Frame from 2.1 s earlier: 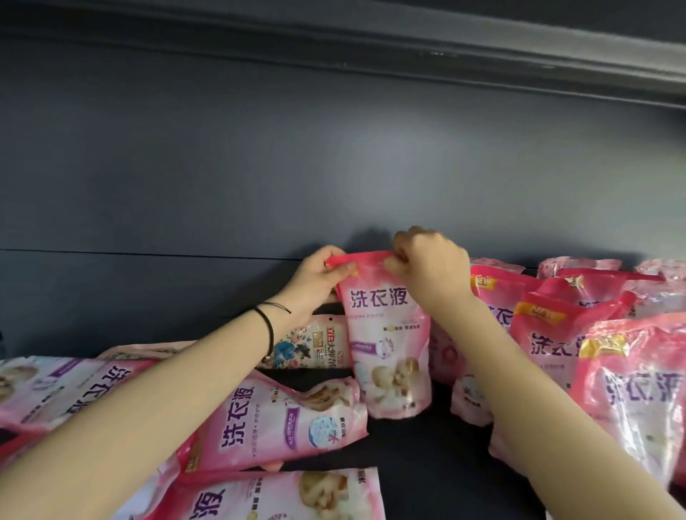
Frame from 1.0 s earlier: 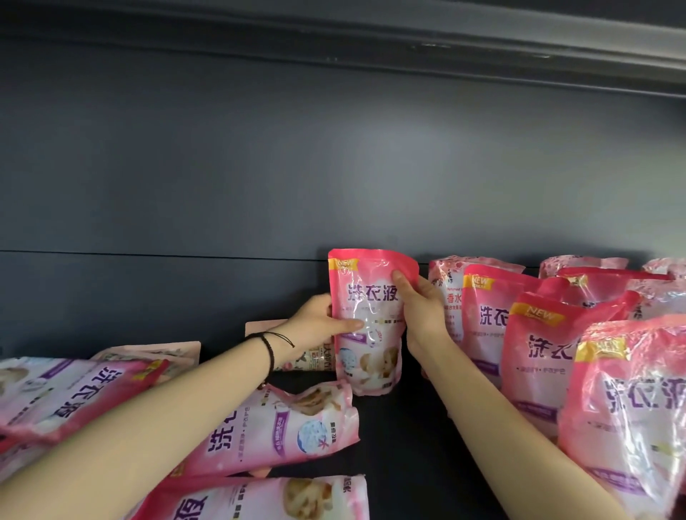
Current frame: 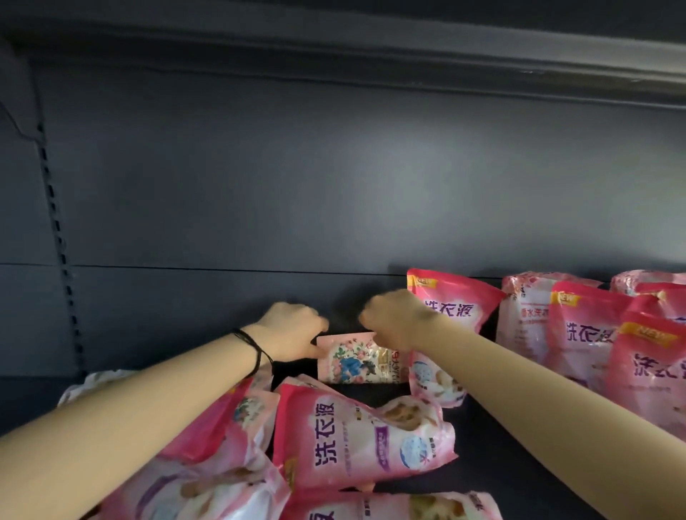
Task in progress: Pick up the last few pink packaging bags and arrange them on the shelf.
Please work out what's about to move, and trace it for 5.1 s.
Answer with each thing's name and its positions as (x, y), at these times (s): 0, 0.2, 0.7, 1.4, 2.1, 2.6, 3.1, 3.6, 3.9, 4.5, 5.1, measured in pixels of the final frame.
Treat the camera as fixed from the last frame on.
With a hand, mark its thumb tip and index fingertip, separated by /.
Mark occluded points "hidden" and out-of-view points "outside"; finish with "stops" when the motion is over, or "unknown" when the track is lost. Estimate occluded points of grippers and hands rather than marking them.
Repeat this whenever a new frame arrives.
small peach floral pouch: (361, 359) (364, 362) (358, 306) (412, 344) (467, 369) (478, 368) (478, 368) (478, 368) (478, 368) (478, 368) hidden
large pink detergent pouch: (362, 437) (362, 437) (362, 437) (362, 437) (362, 437) (362, 437) (362, 437) (364, 433) (350, 384) (371, 380) (502, 385)
left hand: (328, 349)/(323, 330) (349, 343)/(345, 335) (326, 302)/(326, 310) (399, 374)/(397, 360) (435, 369)/(432, 379) (340, 399)/(337, 385) (272, 392)/(264, 386) (277, 389)/(274, 383) (297, 375)/(290, 335) (344, 347)/(351, 347) (464, 338)/(476, 340)
right hand: (378, 323)/(374, 321) (376, 329)/(376, 327) (418, 302)/(415, 292) (443, 367)/(437, 361) (499, 371)/(495, 371) (432, 347)/(408, 339) (293, 387)/(300, 386) (301, 370)/(306, 375) (343, 301)/(339, 311) (387, 369)/(381, 356) (514, 371)/(510, 356)

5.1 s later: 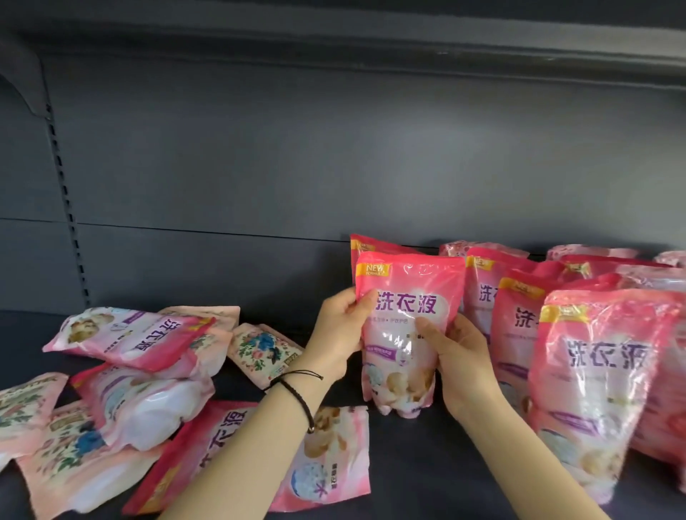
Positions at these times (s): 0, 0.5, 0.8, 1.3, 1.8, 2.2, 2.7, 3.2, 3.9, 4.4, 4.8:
large pink detergent pouch: (405, 330) (395, 283) stops
large pink detergent pouch: (268, 456) (268, 456) (268, 456) (268, 456) (285, 451) (337, 389) (370, 386) (419, 365) (424, 358) stops
small peach floral pouch: (265, 354) (265, 354) (265, 354) (265, 354) (265, 354) (265, 354) (265, 354) (265, 354) (265, 354) (265, 354) (277, 369)
left hand: (375, 290)/(386, 292) (348, 316)/(350, 309) (298, 397)/(278, 389) (185, 473)/(179, 450) (193, 424)/(190, 415) (253, 359)/(241, 331) (333, 350)/(341, 342) (390, 336)/(394, 333) (251, 364)/(247, 367) (241, 325)/(242, 326) (293, 344)/(306, 337)
right hand: (417, 319)/(419, 309) (418, 312)/(419, 271) (350, 363)/(330, 335) (256, 408)/(262, 399) (249, 391)/(255, 396) (331, 303)/(330, 319) (407, 359)/(381, 352) (457, 335)/(452, 331) (317, 304)/(315, 299) (290, 349)/(300, 342) (298, 366)/(314, 359)

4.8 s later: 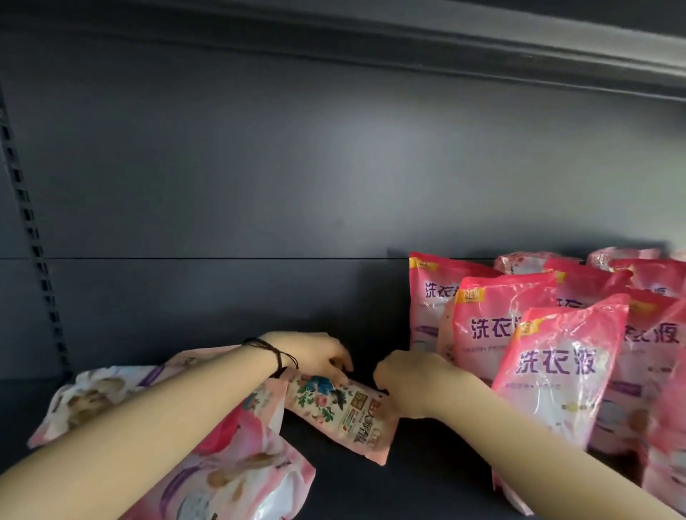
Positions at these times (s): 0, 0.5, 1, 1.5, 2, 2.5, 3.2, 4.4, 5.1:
small peach floral pouch: (341, 411) (330, 336) (323, 324) (416, 345) (573, 437) (573, 446) (587, 440) stops
large pink detergent pouch: (134, 402) (134, 402) (134, 402) (134, 402) (134, 402) (134, 402) hidden (158, 409) (225, 283)
left hand: (349, 378)/(354, 366) (314, 319)/(313, 322) (296, 299)/(309, 297) (387, 321)/(397, 310) (591, 437)/(566, 405) (598, 446)/(576, 425) (243, 474)/(222, 479) (194, 375)/(193, 366) (211, 254)/(213, 259)
right hand: (378, 408)/(388, 395) (352, 334)/(372, 280) (337, 291)/(357, 273) (460, 319)/(427, 320) (641, 410)/(597, 406) (640, 429)/(606, 427) (438, 439)/(405, 399) (221, 359)/(241, 366) (288, 256)/(277, 262)

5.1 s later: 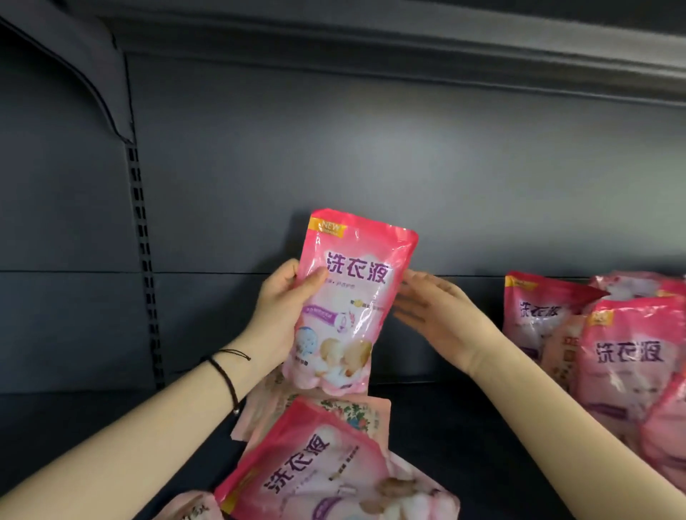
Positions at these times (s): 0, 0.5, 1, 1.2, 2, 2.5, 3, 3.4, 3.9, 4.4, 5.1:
large pink detergent pouch: (345, 302) (441, 334) (450, 296) stops
small peach floral pouch: (317, 368) (317, 368) (317, 368) (317, 368) (306, 363) (317, 313) (451, 370) (462, 341) stops
small peach floral pouch: (348, 416) (348, 416) (348, 416) (348, 416) (348, 416) (348, 416) (348, 416) (348, 416) (348, 416) (323, 405) (335, 343)
left hand: (328, 272)/(326, 277) (422, 318)/(422, 312) (363, 330)/(354, 326) (304, 354)/(297, 347) (259, 364)/(258, 378) (282, 308)/(288, 300) (418, 351)/(419, 354) (421, 357)/(415, 352) (264, 410)/(255, 402) (261, 403)/(254, 397) (300, 321)/(307, 309)
right hand: (401, 275)/(386, 280) (474, 305)/(472, 309) (445, 245)/(434, 238) (378, 294)/(370, 298) (294, 354)/(300, 363) (345, 281)/(337, 289) (486, 342)/(477, 337) (497, 322)/(497, 289) (337, 375)/(332, 377) (303, 373)/(309, 389) (383, 298)/(369, 305)

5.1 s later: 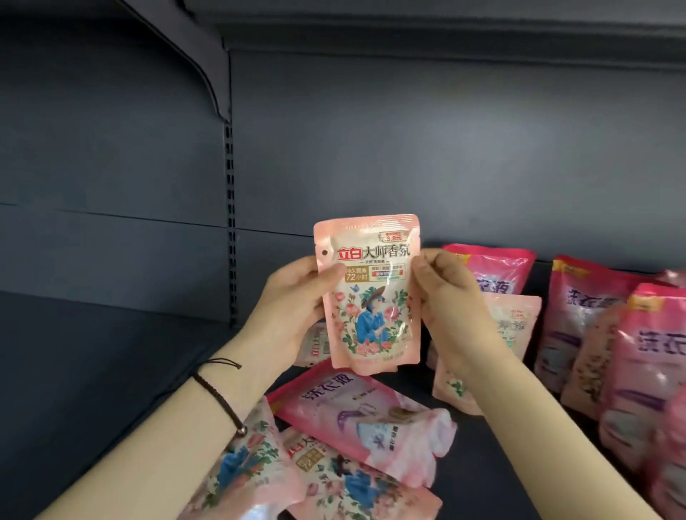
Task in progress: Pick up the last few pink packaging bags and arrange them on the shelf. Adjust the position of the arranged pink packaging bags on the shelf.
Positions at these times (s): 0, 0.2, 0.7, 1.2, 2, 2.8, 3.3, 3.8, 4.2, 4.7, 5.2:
small peach floral pouch: (370, 294) (433, 312) (538, 358) (502, 377) (491, 357) stops
large pink detergent pouch: (364, 420) (364, 420) (364, 420) (364, 420) (364, 420) (368, 364) (343, 310) (529, 374) (547, 396) (536, 387) (533, 380)
left hand: (341, 268)/(349, 261) (412, 283)/(418, 276) (509, 329)/(533, 323) (498, 342)/(459, 304) (282, 374)/(267, 362) (283, 315)/(281, 313) (311, 254)/(324, 258) (504, 287)/(507, 291) (531, 321)/(532, 323) (514, 318)/(517, 319) (404, 341)/(389, 343)
right hand: (415, 258)/(401, 263) (493, 282)/(481, 289) (606, 336)/(601, 340) (558, 354)/(557, 344) (366, 359)/(368, 361) (360, 289)/(357, 304) (393, 245)/(386, 260) (621, 295)/(625, 304) (621, 328)/(625, 330) (604, 326)/(626, 309) (472, 308)/(474, 305)

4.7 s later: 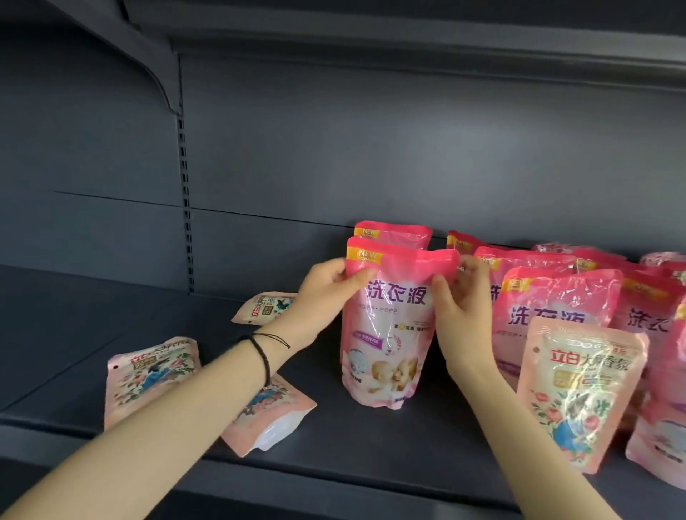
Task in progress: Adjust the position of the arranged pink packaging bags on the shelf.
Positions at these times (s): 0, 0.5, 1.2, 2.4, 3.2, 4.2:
small peach floral pouch: (268, 309) (268, 309) (294, 318) (296, 270) (301, 279) (293, 238)
left hand: (374, 268)/(377, 269) (295, 287)/(289, 291) (235, 297)/(240, 291) (266, 253)/(269, 247) (268, 264)/(271, 257) (204, 355)/(216, 350)
right hand: (437, 274)/(445, 259) (319, 251)/(328, 252) (283, 288)/(291, 287) (308, 259)/(303, 259) (305, 256)/(329, 225) (261, 378)/(280, 387)

